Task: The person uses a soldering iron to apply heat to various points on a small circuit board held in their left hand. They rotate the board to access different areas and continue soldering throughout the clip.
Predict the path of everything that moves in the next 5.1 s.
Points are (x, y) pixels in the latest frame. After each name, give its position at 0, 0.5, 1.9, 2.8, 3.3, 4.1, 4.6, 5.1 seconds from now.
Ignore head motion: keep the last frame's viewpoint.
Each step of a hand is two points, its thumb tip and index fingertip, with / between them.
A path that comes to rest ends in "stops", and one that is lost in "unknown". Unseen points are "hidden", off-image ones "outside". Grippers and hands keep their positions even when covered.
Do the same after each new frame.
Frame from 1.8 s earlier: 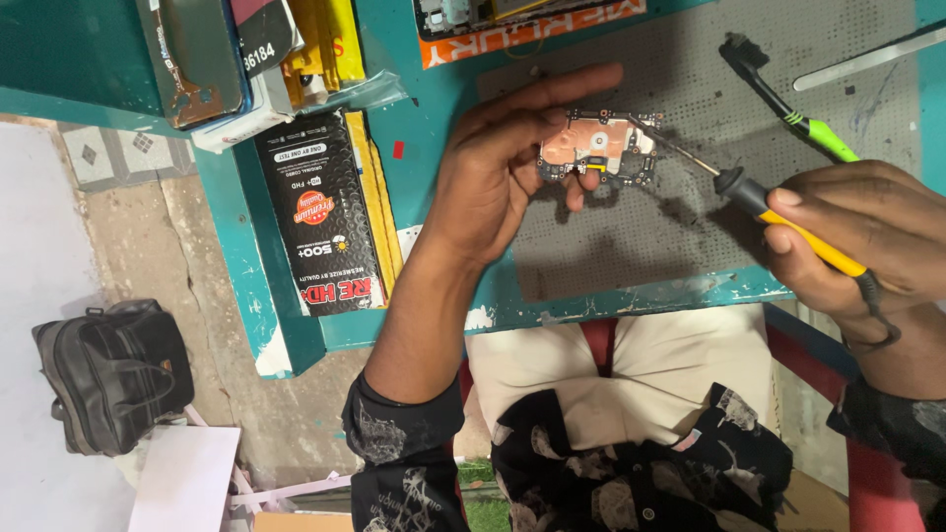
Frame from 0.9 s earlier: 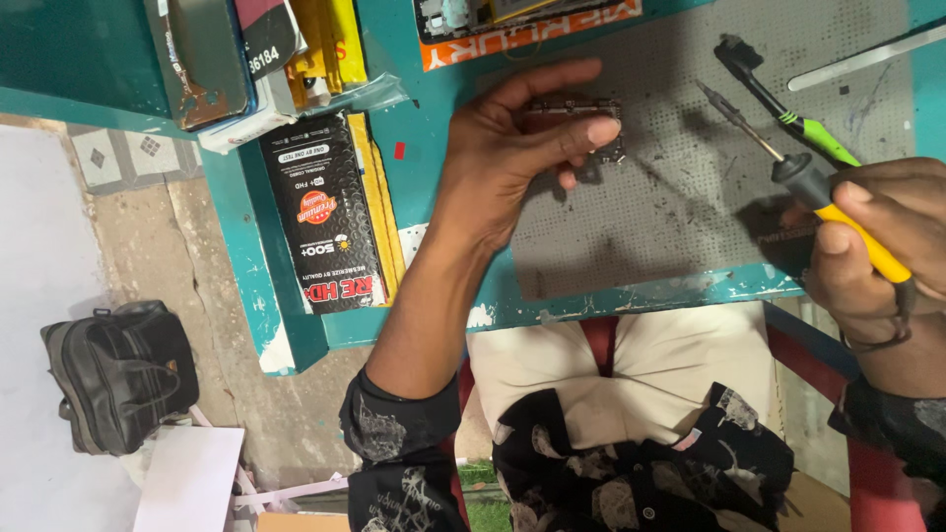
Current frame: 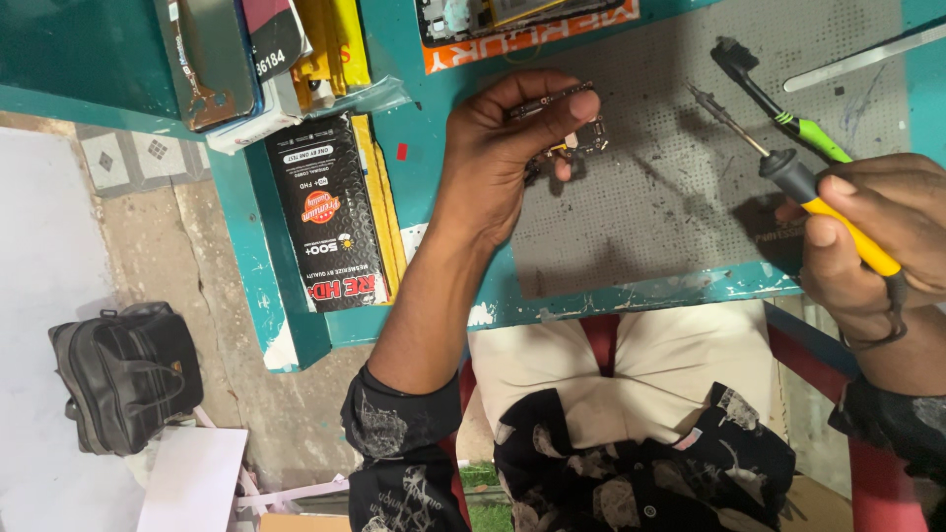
small circuit board with copper shielding: (566, 130) (566, 111) (589, 91) (608, 116) stops
yellow and black soldering iron: (798, 183) (800, 183) (740, 198) (712, 201) stops
left hand: (581, 108)/(575, 86) (544, 80)/(555, 74) (569, 91)/(589, 41) (520, 73)/(628, 36) (512, 77)/(624, 35) (515, 83)/(621, 46) stops
right hand: (813, 219)/(826, 183) (820, 218)/(828, 184) (751, 222)/(758, 196) (726, 224)/(729, 201) (723, 223)/(730, 205) (726, 229)/(735, 212) stops

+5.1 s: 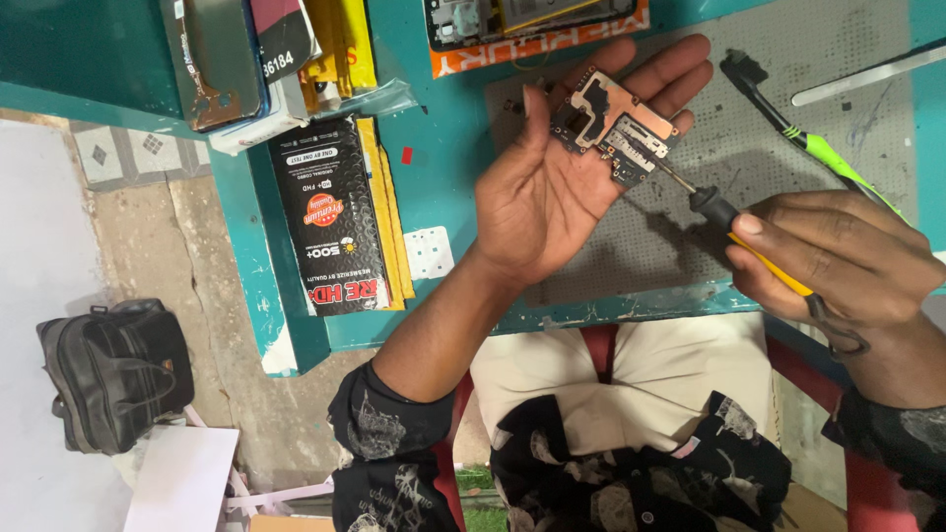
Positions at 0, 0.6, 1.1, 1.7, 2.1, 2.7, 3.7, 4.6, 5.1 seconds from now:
small circuit board with copper shielding: (612, 127) (613, 126) (613, 128) (616, 134) (623, 143) (639, 124) (651, 85) (639, 68) (633, 80)
yellow and black soldering iron: (720, 213) (719, 214) (721, 217) (717, 220) (726, 229) (755, 253) (777, 252) (763, 248) (755, 242)
left hand: (522, 90)/(627, 59) (524, 89)/(629, 57) (520, 90)/(630, 59) (525, 89)/(633, 58) (536, 99)/(650, 64) (578, 85)/(670, 40) (568, 39)/outside (531, 16)/outside (511, 32)/outside
right hand: (727, 243)/(738, 222) (730, 239)/(740, 221) (728, 241)/(740, 223) (730, 243)/(738, 220) (737, 252)/(747, 222) (747, 270)/(755, 240) (768, 260)/(782, 240) (750, 253)/(766, 237) (740, 249)/(752, 231)

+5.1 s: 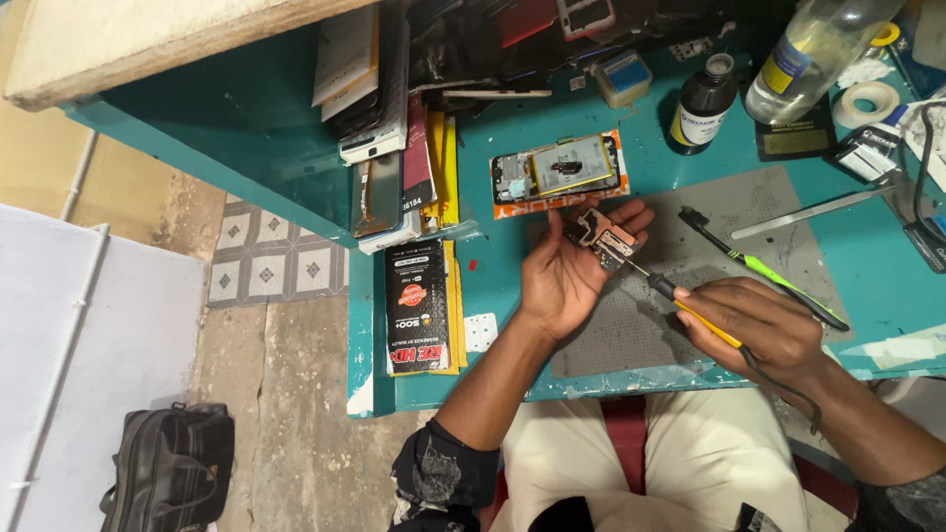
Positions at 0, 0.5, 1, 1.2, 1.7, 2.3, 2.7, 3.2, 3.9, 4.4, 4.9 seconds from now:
yellow and black soldering iron: (673, 294) (671, 294) (671, 295) (671, 295) (675, 297) (672, 296) (668, 295) (666, 294) (665, 296) (658, 301) (657, 306)
left hand: (548, 209)/(603, 194) (546, 208)/(600, 192) (555, 210)/(601, 190) (562, 211)/(602, 191) (568, 213)/(604, 194) (564, 216)/(601, 196) (561, 217)/(597, 196) (558, 216)/(594, 197) (558, 216)/(595, 198) (551, 216)/(591, 197) (549, 221)/(590, 201)
right hand: (670, 309)/(665, 277) (668, 309)/(662, 277) (669, 309)/(663, 276) (668, 309)/(662, 276) (674, 311)/(669, 279) (671, 311)/(665, 279) (677, 316)/(676, 289) (675, 314)/(674, 287) (673, 318)/(670, 290) (669, 321)/(665, 294) (666, 329)/(662, 301)

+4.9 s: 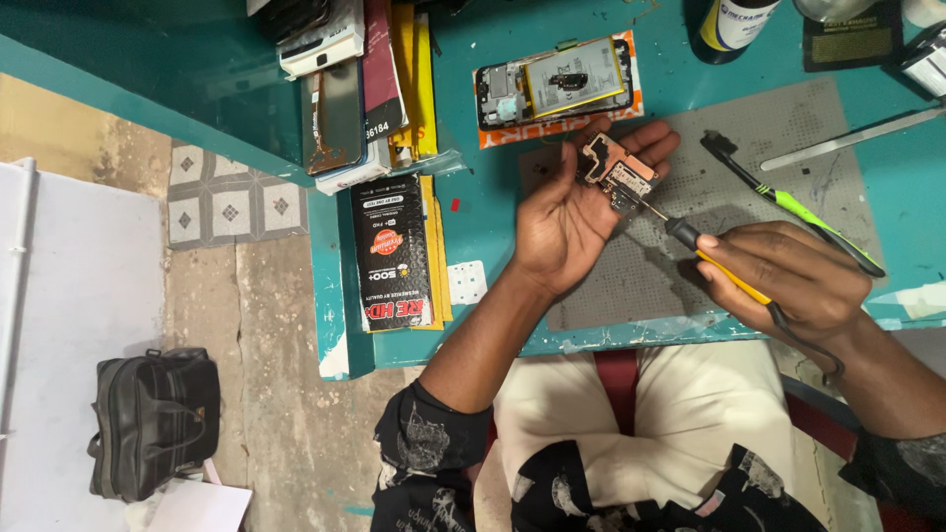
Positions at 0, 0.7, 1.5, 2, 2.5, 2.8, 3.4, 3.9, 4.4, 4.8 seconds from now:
small circuit board with copper shielding: (616, 171) (617, 176) (593, 239) (596, 235) (596, 240) (597, 242) (607, 250) (604, 244) stops
yellow and black soldering iron: (693, 241) (694, 245) (665, 300) (666, 299) (679, 314) (679, 314) (671, 313) stops
left hand: (562, 141)/(616, 112) (562, 145)/(616, 126) (540, 206)/(592, 196) (536, 204)/(601, 195) (561, 228)/(586, 198) (559, 240)/(579, 209) (557, 239)/(607, 217) (546, 238)/(601, 217) stops
right hand: (702, 267)/(701, 235) (704, 268)/(704, 237) (680, 314)/(675, 294) (679, 317)/(672, 299) (690, 328)/(688, 315) (695, 331)/(689, 313) (688, 328)/(679, 314) (688, 323)/(677, 307) stops

